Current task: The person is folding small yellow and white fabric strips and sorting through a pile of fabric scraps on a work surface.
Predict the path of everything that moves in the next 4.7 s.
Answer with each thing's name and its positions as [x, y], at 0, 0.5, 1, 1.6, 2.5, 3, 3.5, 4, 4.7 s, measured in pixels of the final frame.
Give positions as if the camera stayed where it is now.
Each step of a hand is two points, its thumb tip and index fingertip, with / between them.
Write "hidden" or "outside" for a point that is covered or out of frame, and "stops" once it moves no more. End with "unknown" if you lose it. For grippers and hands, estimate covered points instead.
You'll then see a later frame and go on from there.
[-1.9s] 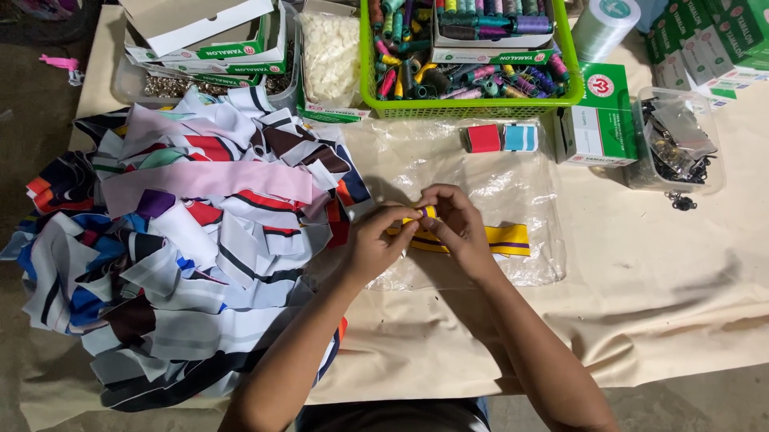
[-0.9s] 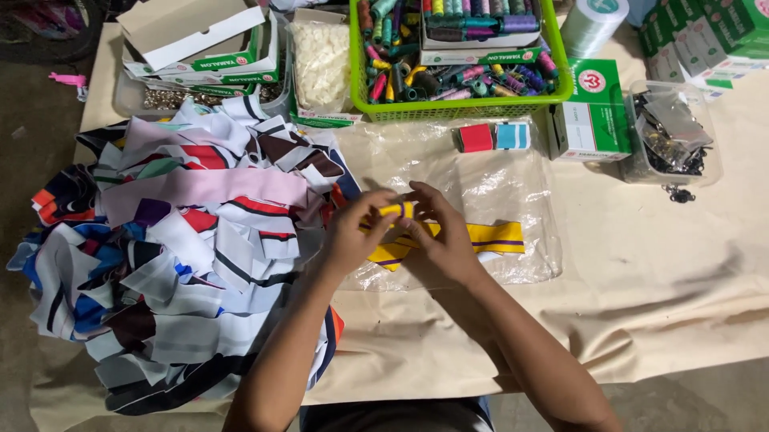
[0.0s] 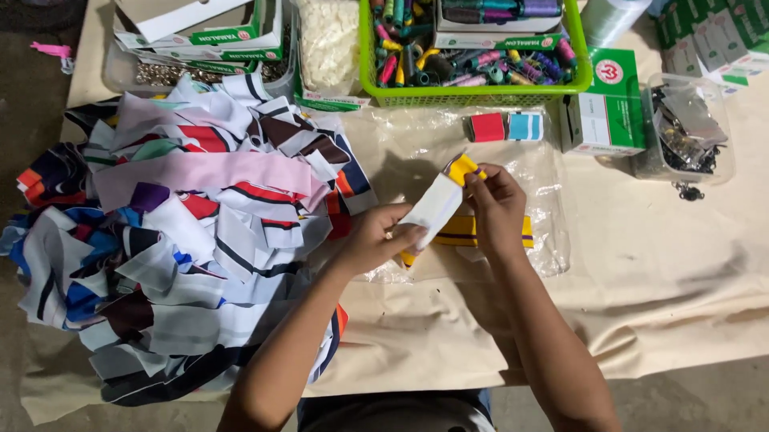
yellow and white fabric strip with purple stripe: [442, 198] [449, 175] [409, 215] [413, 203] [417, 221] [422, 219] [391, 213] [376, 192] [413, 207]
left hand: [429, 231]/[424, 237] [344, 184]/[353, 168] [421, 220]/[415, 198] [416, 208]/[412, 202] [404, 214]/[411, 206] [412, 216]/[418, 203] [368, 184]/[370, 182] [251, 158]/[248, 157] [408, 205]/[407, 201]
right hand: [468, 177]/[468, 172] [544, 158]/[549, 155] [424, 221]/[419, 210] [424, 212]/[418, 207] [433, 216]/[426, 210] [435, 215]/[426, 210] [405, 246]/[401, 254] [488, 228]/[483, 226] [418, 216]/[412, 210]

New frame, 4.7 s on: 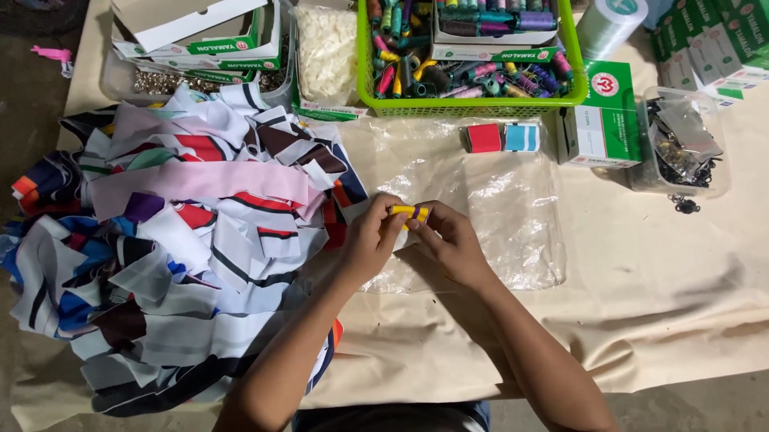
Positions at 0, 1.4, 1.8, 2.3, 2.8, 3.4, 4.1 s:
yellow and white fabric strip with purple stripe: [408, 214] [407, 210] [407, 225] [409, 213] [427, 211] [431, 209] [405, 181]
left hand: [404, 213]/[403, 208] [406, 210]/[406, 202] [389, 214]/[401, 209] [413, 223]/[411, 208] [422, 235]/[415, 203] [435, 247]/[411, 190] [271, 178]/[277, 140]
right hand: [414, 223]/[408, 217] [417, 214]/[412, 209] [433, 221]/[417, 211] [422, 217]/[423, 203] [449, 196]/[448, 192] [447, 201]/[448, 197] [541, 173]/[539, 174]

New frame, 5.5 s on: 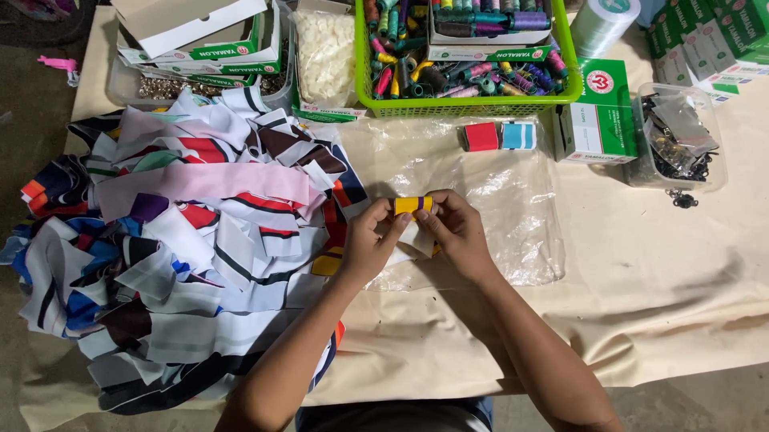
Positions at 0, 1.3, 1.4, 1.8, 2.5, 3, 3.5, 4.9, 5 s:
yellow and white fabric strip with purple stripe: [411, 208] [407, 217] [408, 220] [409, 212] [335, 205] [362, 190] [405, 214] [402, 223] [403, 223]
left hand: [410, 215]/[407, 214] [406, 223]/[410, 186] [411, 226]/[411, 185] [406, 216]/[407, 209] [254, 178]/[250, 173] [216, 172]/[220, 173] [399, 212]/[399, 204] [385, 206]/[397, 203] [382, 203]/[396, 205]
right hand: [421, 212]/[420, 206] [421, 219]/[419, 209] [418, 221]/[416, 211] [413, 222]/[419, 191] [411, 242]/[402, 251] [509, 197]/[503, 164] [403, 240]/[398, 206] [426, 216]/[416, 210] [430, 216]/[416, 210]

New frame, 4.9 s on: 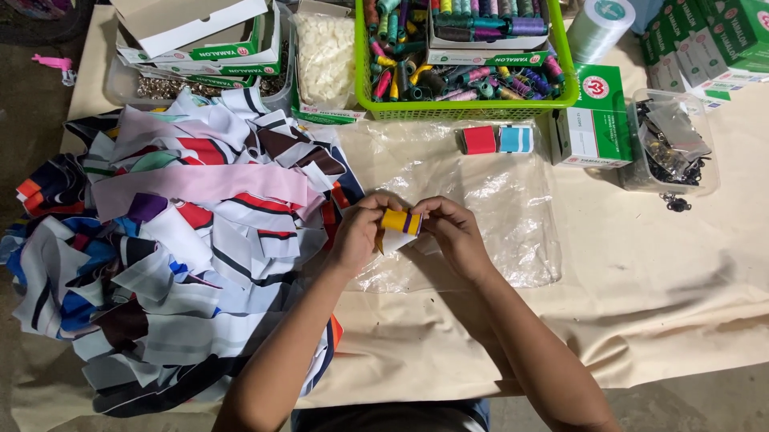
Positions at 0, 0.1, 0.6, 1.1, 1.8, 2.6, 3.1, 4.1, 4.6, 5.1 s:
yellow and white fabric strip with purple stripe: [400, 223] [401, 224] [400, 216] [401, 218] [365, 214] [395, 209] [401, 206] [405, 219] [406, 213] [408, 209]
left hand: [383, 206]/[395, 204] [380, 204]/[394, 205] [400, 213]/[402, 211] [396, 209]/[400, 209] [243, 168]/[245, 165] [394, 207]/[394, 202] [399, 211]/[396, 204] [398, 208]/[402, 206] [397, 211]/[402, 210] [407, 214]/[406, 201]
right hand: [425, 217]/[414, 211] [429, 217]/[414, 211] [415, 219]/[416, 198] [388, 240]/[405, 185] [470, 247]/[464, 240] [404, 225]/[405, 215] [407, 217]/[403, 212] [414, 217]/[414, 202] [414, 217]/[405, 194] [418, 208]/[409, 204]

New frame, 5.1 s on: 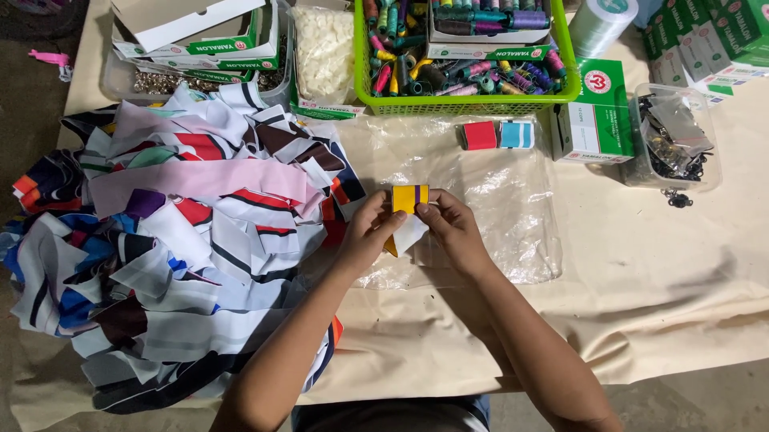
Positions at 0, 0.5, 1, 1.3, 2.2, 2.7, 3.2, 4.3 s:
yellow and white fabric strip with purple stripe: [408, 206] [406, 218] [407, 216] [394, 206] [349, 197] [424, 200] [439, 189] [413, 210]
left hand: [408, 211]/[407, 197] [389, 207]/[404, 198] [400, 211]/[407, 205] [378, 202]/[383, 193] [294, 177]/[291, 170] [421, 223]/[416, 207] [362, 190]/[366, 194] [412, 221]/[409, 211]
right hand: [419, 204]/[410, 201] [422, 212]/[416, 202] [404, 228]/[421, 176] [389, 241]/[390, 200] [455, 190]/[470, 167] [430, 209]/[430, 200] [533, 163]/[532, 162] [418, 219]/[409, 214]

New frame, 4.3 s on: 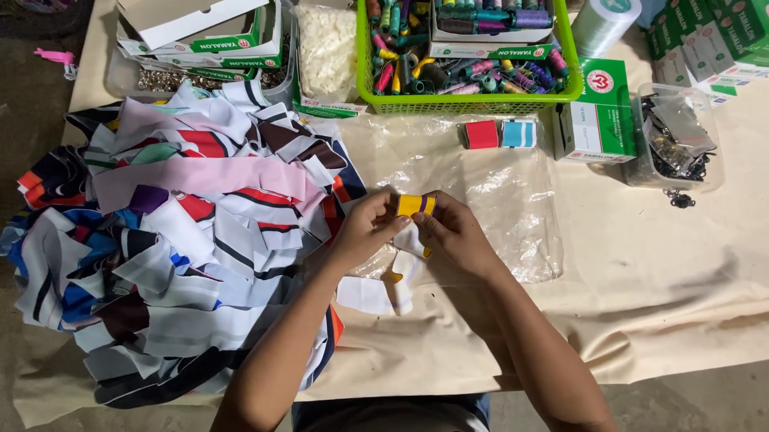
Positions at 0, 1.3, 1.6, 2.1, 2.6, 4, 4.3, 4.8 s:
yellow and white fabric strip with purple stripe: [413, 208] [415, 211] [408, 200] [412, 200] [412, 214] [384, 197] [410, 203] [407, 218]
left hand: [412, 218]/[410, 209] [411, 216]/[415, 204] [407, 209]/[405, 200] [408, 209]/[408, 198] [406, 206]/[411, 192] [375, 190]/[373, 181] [414, 214]/[410, 199] [394, 204]/[404, 198]
right hand: [418, 216]/[410, 212] [425, 209]/[424, 194] [415, 209]/[409, 202] [424, 205]/[418, 194] [422, 209]/[419, 194] [414, 218]/[412, 185] [415, 217]/[411, 209] [431, 212]/[417, 202]

